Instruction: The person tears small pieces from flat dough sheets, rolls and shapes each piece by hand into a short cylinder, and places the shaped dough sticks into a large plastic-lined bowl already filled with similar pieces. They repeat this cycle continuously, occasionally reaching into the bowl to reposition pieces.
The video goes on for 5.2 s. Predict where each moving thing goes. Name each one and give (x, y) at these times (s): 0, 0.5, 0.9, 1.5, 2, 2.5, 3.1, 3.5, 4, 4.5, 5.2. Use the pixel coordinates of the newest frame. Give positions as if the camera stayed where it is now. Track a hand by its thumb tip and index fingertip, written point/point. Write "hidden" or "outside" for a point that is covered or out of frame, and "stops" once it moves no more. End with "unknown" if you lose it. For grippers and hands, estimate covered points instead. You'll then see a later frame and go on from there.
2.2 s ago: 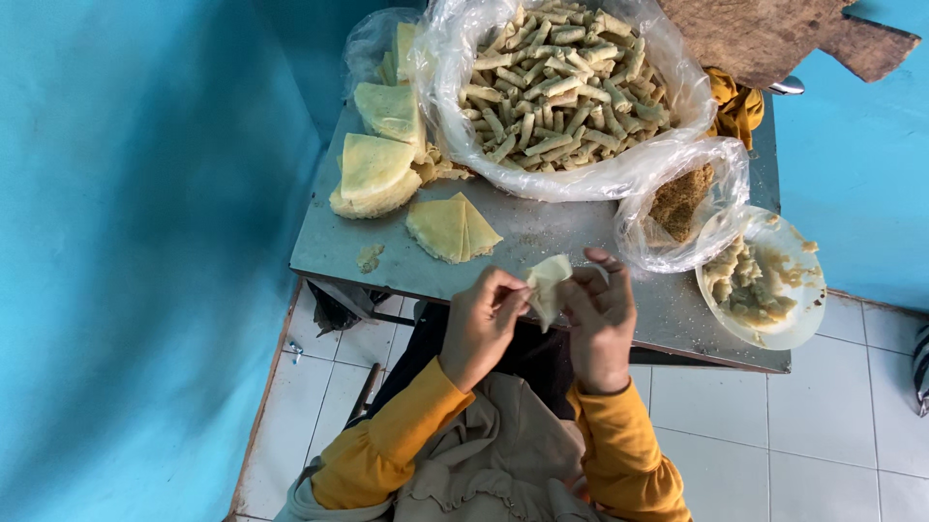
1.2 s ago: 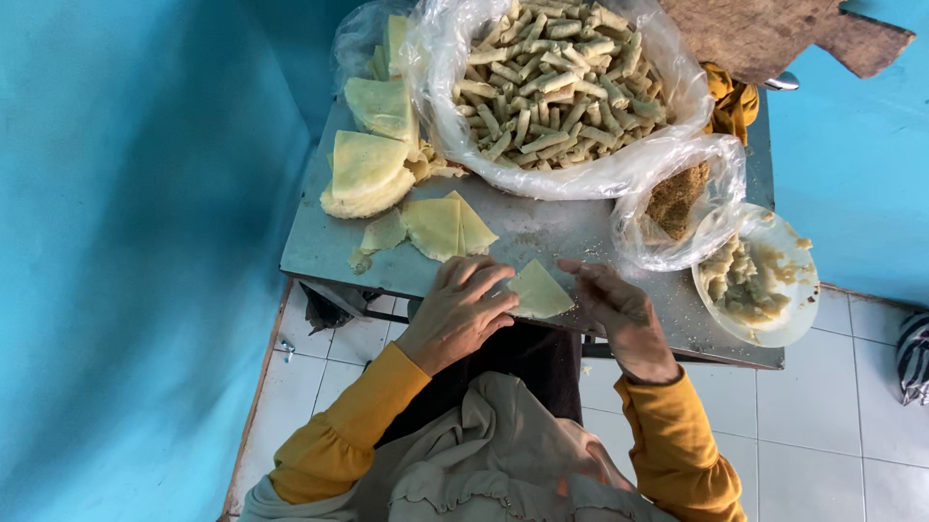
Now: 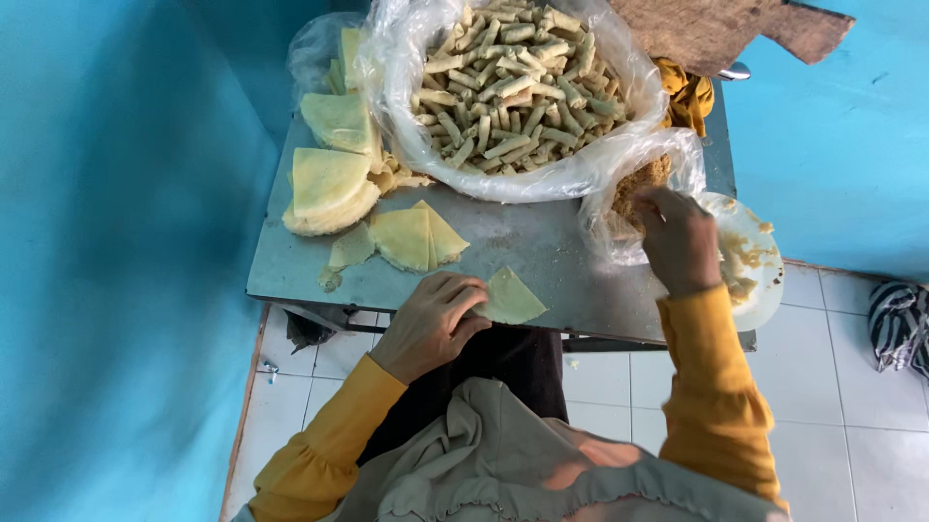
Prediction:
left hand: (488, 325)/(482, 300) (482, 322)/(475, 300) (477, 318)/(473, 302) (485, 312)/(477, 309) (492, 329)/(496, 308) (493, 329)/(498, 311) (493, 321)/(494, 310) (493, 308)/(501, 296) (499, 298)/(491, 294) (489, 316)/(494, 299) (497, 315)/(502, 276)
right hand: (640, 201)/(636, 195) (643, 189)/(650, 182) (494, 306)/(493, 292) (537, 324)/(521, 303) (543, 328)/(525, 315) (541, 309)/(538, 270) (520, 308)/(522, 258) (513, 292)/(515, 228) (510, 303)/(518, 224) (518, 315)/(516, 272) (516, 305)/(516, 265)

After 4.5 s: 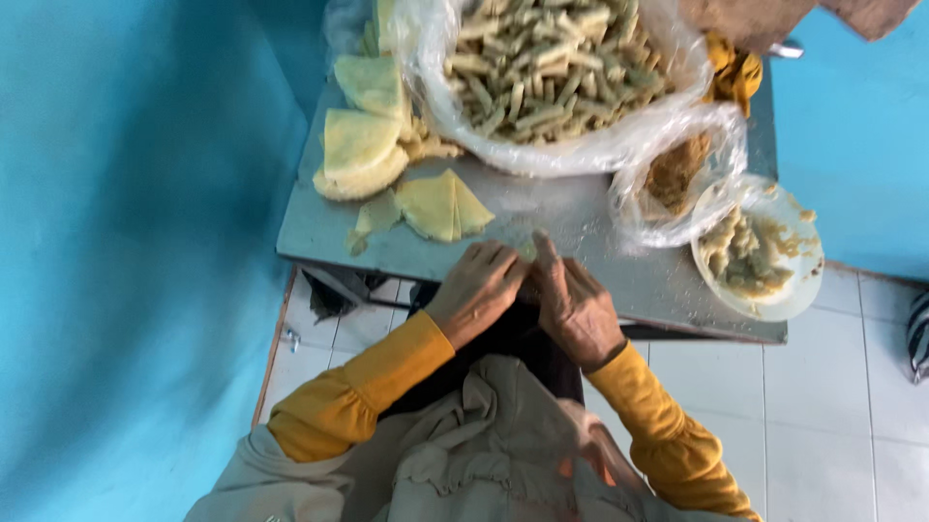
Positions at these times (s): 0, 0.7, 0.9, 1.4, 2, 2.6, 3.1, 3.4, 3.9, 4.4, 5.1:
triangular dough wrapper: hidden hidden hidden hidden (439, 199) (522, 223) (532, 243) (528, 250) (588, 246) (531, 248) (527, 252)
triangular dough wrapper: hidden hidden hidden hidden hidden hidden hidden hidden (456, 214) (428, 192) (428, 192)
left hand: (512, 281)/(518, 264) (520, 280)/(528, 240) (515, 246)/(530, 195) (412, 195)/(417, 162) (416, 200)/(414, 186) (518, 247)/(517, 226) (516, 262)/(525, 247) (511, 267)/(517, 260) (459, 217)/(449, 203) (517, 297)/(516, 264) (513, 290)/(507, 274)
right hand: (543, 278)/(543, 231) (541, 269)/(543, 225) (551, 259)/(539, 204) (613, 150)/(613, 65) (451, 184)/(460, 154) (536, 257)/(556, 215) (542, 267)/(564, 223) (538, 266)/(569, 225) (600, 251)/(631, 214) (689, 280)/(700, 244) (719, 295)/(725, 260)

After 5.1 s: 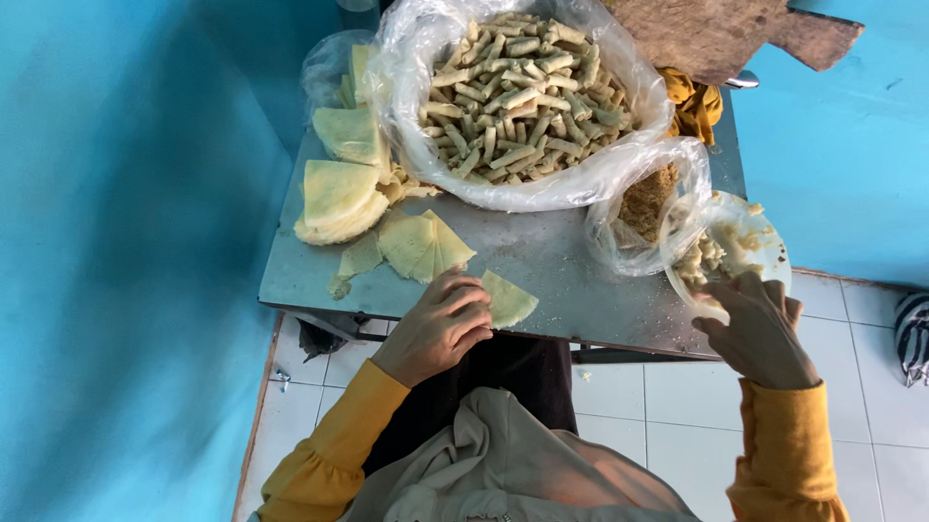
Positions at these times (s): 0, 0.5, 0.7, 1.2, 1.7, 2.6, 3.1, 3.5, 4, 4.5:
triangular dough wrapper: (505, 300) (497, 306) (494, 305) (491, 301) (489, 303) (496, 306) (480, 296) stops
left hand: (493, 338)/(486, 323) (473, 331)/(472, 324) (471, 330)/(472, 320) (471, 330)/(468, 319) (473, 330)/(471, 320) (474, 331)/(468, 320) (471, 330)/(466, 319) (472, 327)/(467, 318) (476, 336)/(479, 316) (476, 317)/(479, 310)
right hand: (695, 327)/(698, 293) (572, 306)/(532, 280) (527, 307)/(489, 269) (518, 319)/(486, 298) (525, 328)/(508, 304) (627, 203)/(657, 164) (490, 313)/(493, 291) (527, 327)/(512, 307) (525, 339)/(503, 313) (500, 317)/(503, 262)

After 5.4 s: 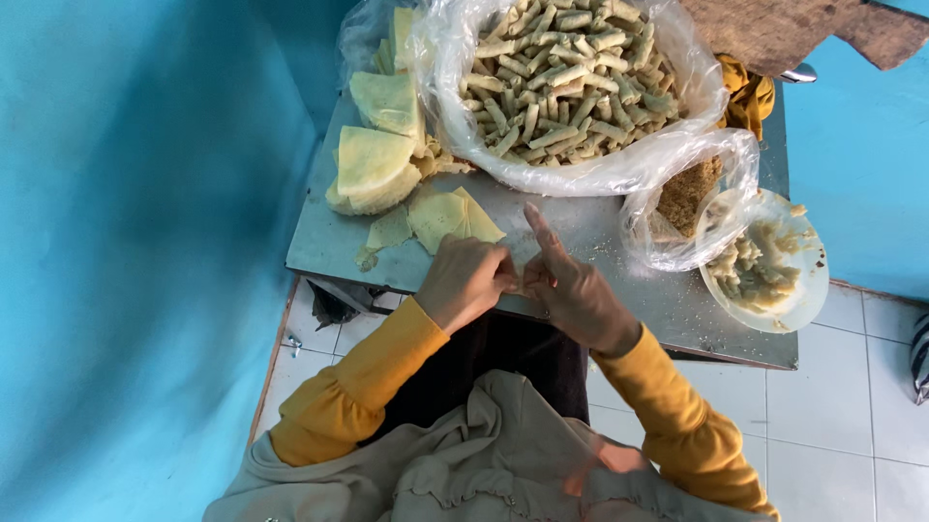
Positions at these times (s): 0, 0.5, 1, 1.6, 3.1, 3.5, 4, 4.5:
triangular dough wrapper: hidden hidden hidden hidden (453, 232) (522, 239) (536, 294) (534, 296)
left hand: (514, 283)/(503, 273) (499, 289)/(505, 277) (500, 306)/(504, 274) (413, 233)/(415, 210) (422, 232)/(430, 222) (444, 246)/(450, 229) (518, 323)/(514, 299) (513, 322)/(514, 301)
right hand: (536, 283)/(535, 204) (542, 286)/(550, 234) (547, 295)/(529, 248) (533, 227)/(527, 174) (461, 199)/(447, 162) (536, 271)/(512, 243) (607, 292)/(580, 267) (577, 290)/(575, 270)

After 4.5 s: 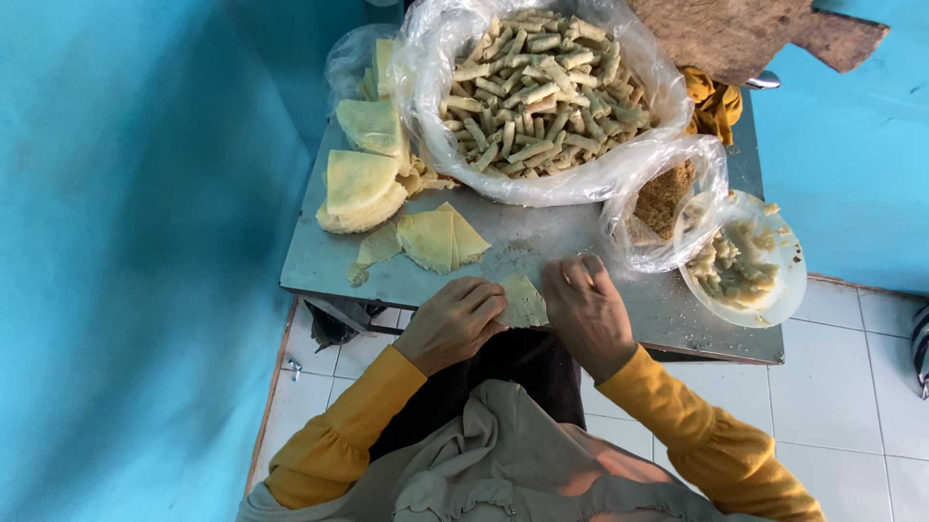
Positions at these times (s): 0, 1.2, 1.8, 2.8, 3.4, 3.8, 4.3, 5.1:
left hand: (501, 327)/(501, 307) (503, 326)/(503, 306) (499, 325)/(498, 301) (499, 316)/(492, 299) (502, 320)/(494, 310) (502, 316)/(500, 312) (503, 322)/(505, 310) (501, 306)/(508, 292)
right hand: (563, 294)/(559, 274) (624, 295)/(599, 273) (557, 322)/(517, 296) (665, 204)/(683, 153) (545, 319)/(532, 286) (556, 325)/(536, 295) (545, 320)/(541, 291) (528, 301)/(529, 251)

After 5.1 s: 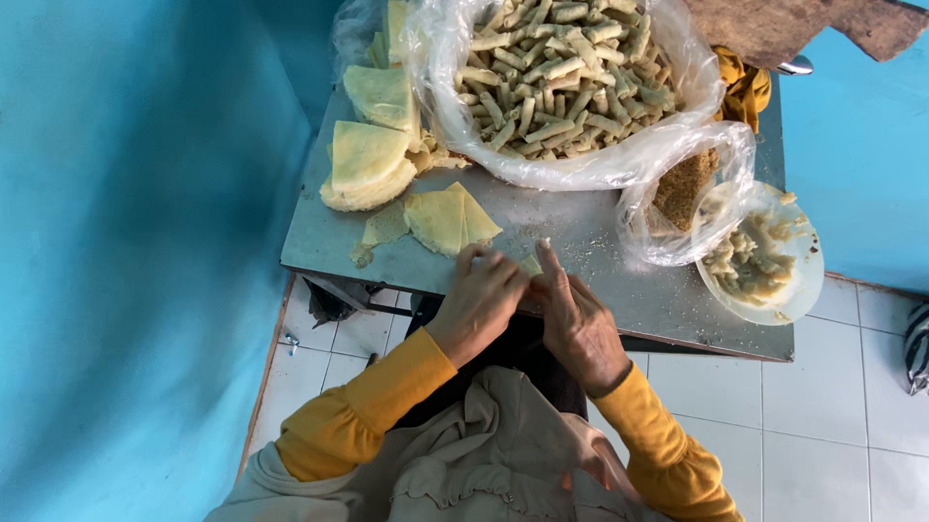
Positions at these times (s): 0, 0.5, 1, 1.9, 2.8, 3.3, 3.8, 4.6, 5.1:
triangular dough wrapper: hidden hidden hidden hidden (425, 211) (522, 216) (518, 269) (531, 291) (537, 290)
left hand: (511, 295)/(520, 281) (513, 289)/(520, 278) (515, 269)/(517, 262) (532, 267)/(530, 219) (394, 217)/(399, 192) (440, 222)/(451, 217) (504, 277)/(509, 259) (510, 326)/(516, 298) (512, 317)/(521, 295)
right hand: (541, 292)/(547, 241) (552, 287)/(555, 234) (541, 272)/(551, 215) (552, 293)/(542, 242) (421, 228)/(431, 173) (542, 218)/(569, 173) (540, 275)/(555, 239) (705, 316)/(676, 279) (719, 318)/(719, 280)

